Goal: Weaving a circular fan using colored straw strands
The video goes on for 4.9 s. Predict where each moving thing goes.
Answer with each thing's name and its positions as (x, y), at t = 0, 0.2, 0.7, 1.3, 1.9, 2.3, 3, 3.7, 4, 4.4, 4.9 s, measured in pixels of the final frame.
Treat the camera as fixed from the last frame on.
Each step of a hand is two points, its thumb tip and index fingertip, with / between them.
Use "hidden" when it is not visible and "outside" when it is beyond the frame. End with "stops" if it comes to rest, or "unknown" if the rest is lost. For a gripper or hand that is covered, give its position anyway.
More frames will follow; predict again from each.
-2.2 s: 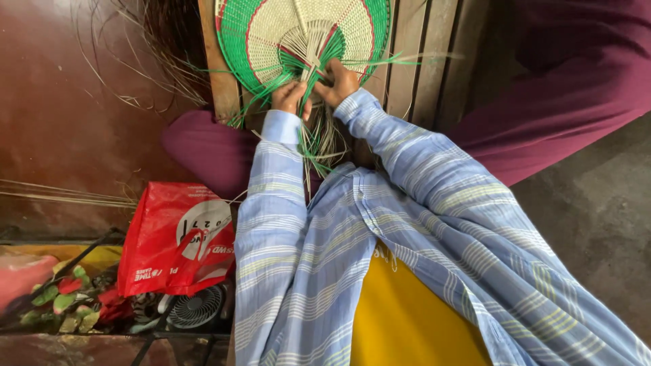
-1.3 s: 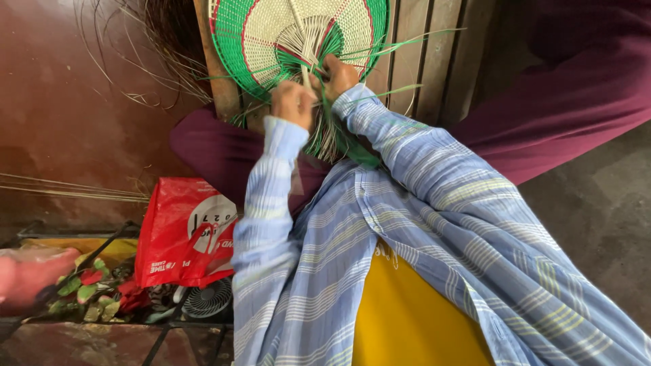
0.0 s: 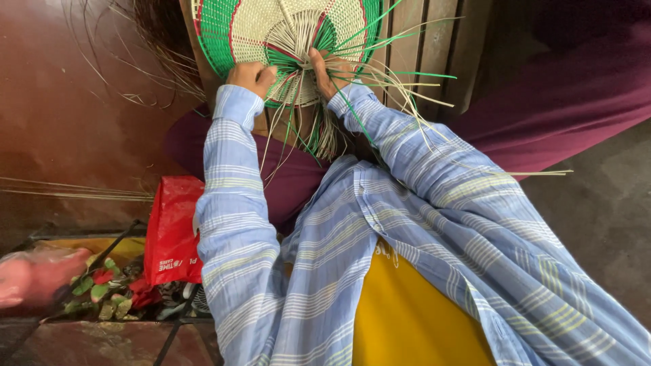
green and cream woven straw fan: (289, 25) (288, 26) (291, 28) (288, 26) (290, 27) (285, 30) (286, 33) (287, 40) stops
left hand: (275, 70)/(262, 84) (270, 68)/(263, 85) (263, 65)/(247, 59) (347, 107)/(330, 125) (313, 88)/(291, 81) (310, 107)/(305, 118) (303, 86)/(303, 97) (311, 85)/(308, 92) (313, 88)/(310, 92) (307, 77)/(307, 90) (307, 77)/(308, 92)
right hand: (311, 54)/(314, 69) (310, 54)/(315, 71) (311, 57)/(316, 71) (311, 81)/(315, 83) (310, 75)/(317, 83) (314, 82)/(319, 84) (310, 77)/(320, 81) (316, 73)/(324, 80) (312, 75)/(322, 85) (354, 103)/(358, 98) (281, 133)/(284, 127)

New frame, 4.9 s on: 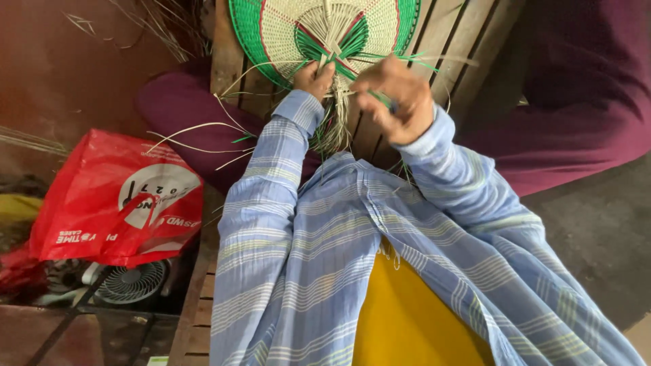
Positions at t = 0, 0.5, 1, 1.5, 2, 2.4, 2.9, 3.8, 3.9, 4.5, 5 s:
left hand: (331, 64)/(327, 79) (332, 63)/(332, 72) (331, 64)/(330, 73) (328, 63)/(323, 77) (330, 72)/(330, 67) (336, 63)/(330, 82) (332, 64)/(328, 64) (332, 60)/(333, 76) (332, 60)/(332, 78) (332, 59)/(329, 83) (341, 63)/(339, 77)
right hand: (361, 97)/(353, 94) (339, 78)/(347, 69) (342, 71)/(345, 67) (344, 74)/(349, 78) (314, 64)/(321, 76) (344, 65)/(344, 49) (341, 66)/(349, 66) (353, 59)/(350, 60) (352, 61)/(349, 61) (350, 67)/(351, 74) (350, 72)/(354, 76)

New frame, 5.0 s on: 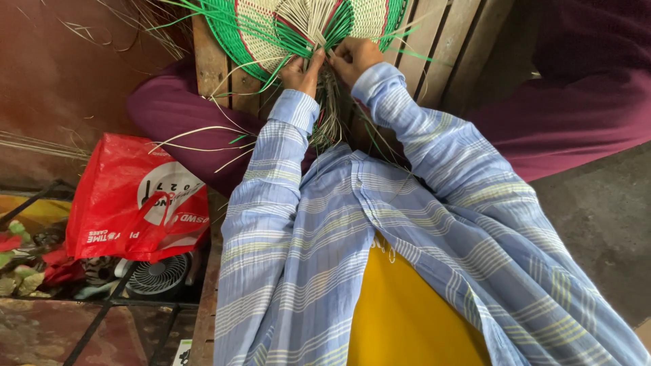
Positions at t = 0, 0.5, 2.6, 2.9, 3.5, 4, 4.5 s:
left hand: (321, 50)/(322, 64) (319, 47)/(309, 71) (322, 46)/(314, 76) (325, 47)/(308, 77) (326, 54)/(323, 52) (338, 59)/(325, 70) (323, 63)/(329, 60)
right hand: (333, 59)/(337, 62) (306, 58)/(306, 75) (422, 45)/(421, 1) (360, 23)/(364, 39) (339, 63)/(340, 71) (310, 126)/(314, 128) (315, 81)/(322, 86)

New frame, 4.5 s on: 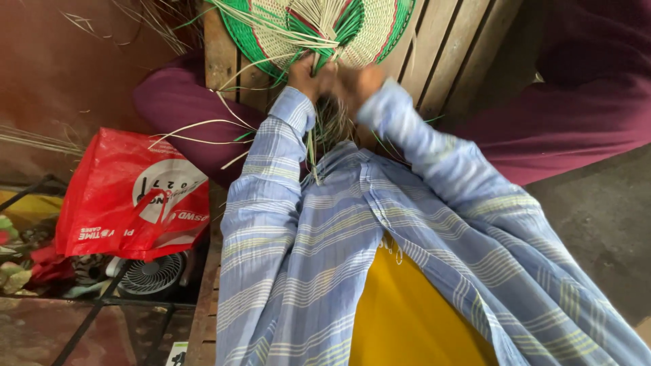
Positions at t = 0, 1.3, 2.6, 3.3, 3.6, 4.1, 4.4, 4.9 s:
green and cream woven straw fan: (316, 17) (314, 11) outside outside outside outside (331, 1) outside
left hand: (332, 63)/(337, 60) (329, 61)/(326, 70) (333, 63)/(329, 79) (330, 64)/(330, 69) (322, 64)/(327, 58) (331, 71)/(334, 76) (295, 185)/(293, 199) (296, 41)/(290, 63)
right hand: (326, 79)/(332, 85) (392, 114)/(380, 115) (334, 76)/(337, 77) (340, 58)/(341, 61) (331, 60)/(350, 64) (326, 66)/(345, 60) (333, 50)/(347, 58) (356, 30)/(337, 28)

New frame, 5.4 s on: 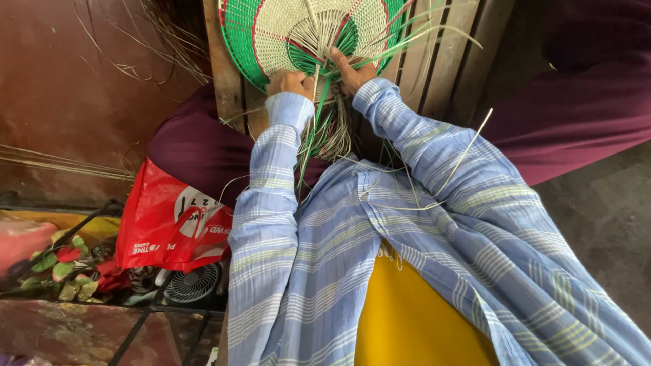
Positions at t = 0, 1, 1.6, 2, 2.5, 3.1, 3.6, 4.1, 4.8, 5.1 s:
green and cream woven straw fan: (312, 24) (316, 23) (314, 26) (313, 25) (306, 28) (303, 30) (305, 26) (304, 20) (324, 10) (324, 8)
left hand: (311, 80)/(302, 94) (317, 83)/(311, 96) (325, 84)/(325, 84) (315, 81)/(315, 93) (326, 111)/(327, 111) (374, 133)/(371, 135) (318, 97)/(306, 92) (299, 104)/(295, 115) (334, 92)/(315, 79) (323, 90)/(314, 79)
right hand: (333, 50)/(345, 77) (323, 74)/(347, 78) (322, 69)/(348, 64) (323, 74)/(342, 79) (321, 79)/(339, 78) (338, 90)/(335, 79) (336, 93)/(336, 84) (336, 87)/(334, 78) (337, 77)/(336, 72) (334, 87)/(332, 85)

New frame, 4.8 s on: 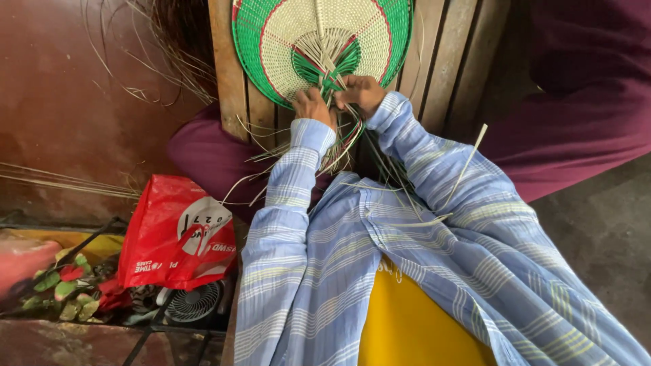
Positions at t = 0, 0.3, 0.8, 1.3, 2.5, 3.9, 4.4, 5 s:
green and cream woven straw fan: (321, 35) (321, 33) (312, 41) (313, 42) (299, 50) (290, 57) (287, 63) (315, 47)
left hand: (332, 110)/(314, 98) (322, 108)/(313, 98) (315, 118)/(309, 111) (321, 100)/(315, 101) (315, 104)/(312, 106) (321, 111)/(321, 113) (322, 117)/(325, 115) (324, 99)/(327, 103)
right hand: (334, 96)/(333, 91) (332, 105)/(330, 103) (329, 96)/(330, 101) (331, 97)/(334, 105) (327, 94)/(335, 104) (326, 100)/(332, 108) (326, 105)/(332, 112) (334, 93)/(338, 101)

